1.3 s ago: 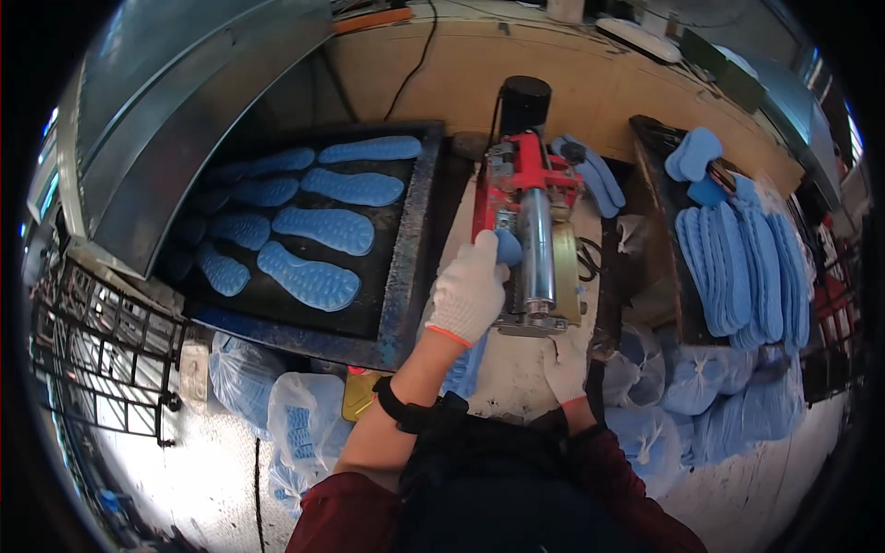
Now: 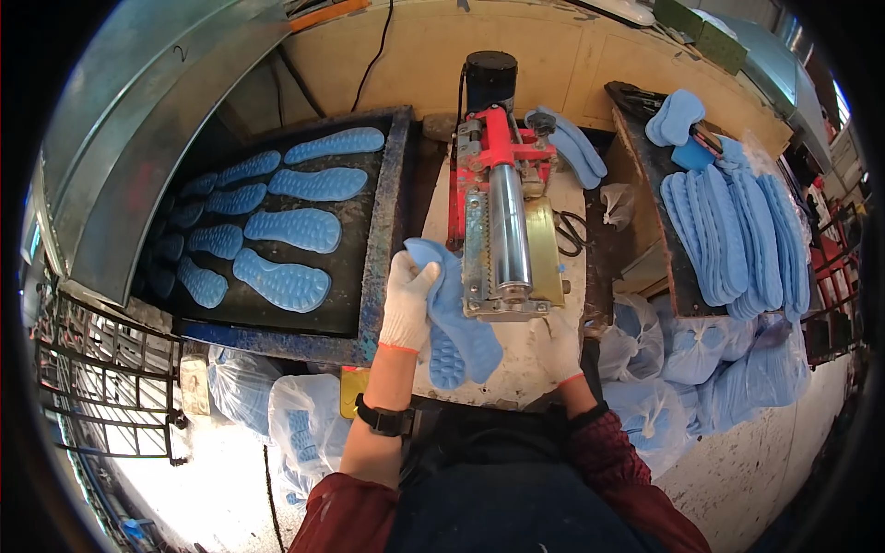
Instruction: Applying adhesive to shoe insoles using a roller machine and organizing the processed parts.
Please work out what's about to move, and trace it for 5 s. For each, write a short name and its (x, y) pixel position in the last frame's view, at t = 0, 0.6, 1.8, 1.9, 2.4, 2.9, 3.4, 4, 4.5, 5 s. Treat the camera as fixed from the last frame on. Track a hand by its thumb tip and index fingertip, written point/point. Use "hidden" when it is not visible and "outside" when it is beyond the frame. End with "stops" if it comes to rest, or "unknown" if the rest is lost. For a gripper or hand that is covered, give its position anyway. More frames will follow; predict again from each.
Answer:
blue textured shoe insole: (456, 310) (480, 358) (542, 355) (540, 356) (539, 357) (553, 334) (553, 225) (438, 292) (342, 260) (342, 254)
blue textured shoe insole: (444, 357) (444, 357) (444, 357) (444, 357) (444, 357) (444, 357) (444, 357) (444, 357) (435, 322) (460, 334)
left hand: (437, 265)/(429, 262) (425, 315)/(436, 298) outside outside outside (493, 464)/(493, 411) (431, 274)/(421, 212) (416, 289)/(435, 259) (317, 225)/(346, 234) (338, 240)/(336, 236)
right hand: (536, 322)/(536, 312) (481, 362)/(474, 345) (544, 330)/(545, 307) (544, 330)/(544, 308) (543, 331)/(542, 309) (557, 328)/(557, 307) (590, 255)/(576, 230) (503, 320)/(502, 302) (452, 326)/(470, 303) (486, 325)/(490, 307)

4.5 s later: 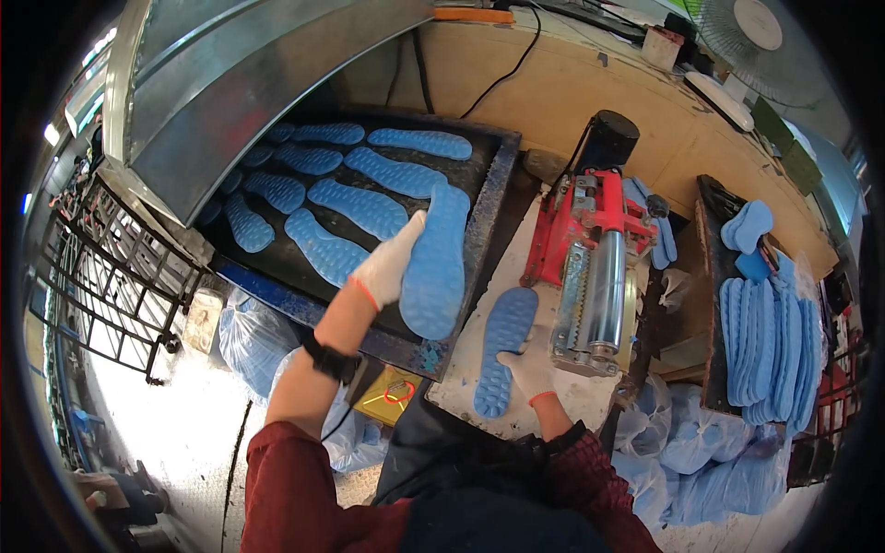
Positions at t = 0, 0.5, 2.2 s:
blue textured shoe insole: (502, 351) (523, 370) (641, 315)
left hand: (420, 219)/(442, 238) (424, 239)/(420, 234) (584, 296)/(592, 233)
right hand: (499, 357)/(521, 340) (531, 366)/(539, 350) (665, 353)/(670, 334)

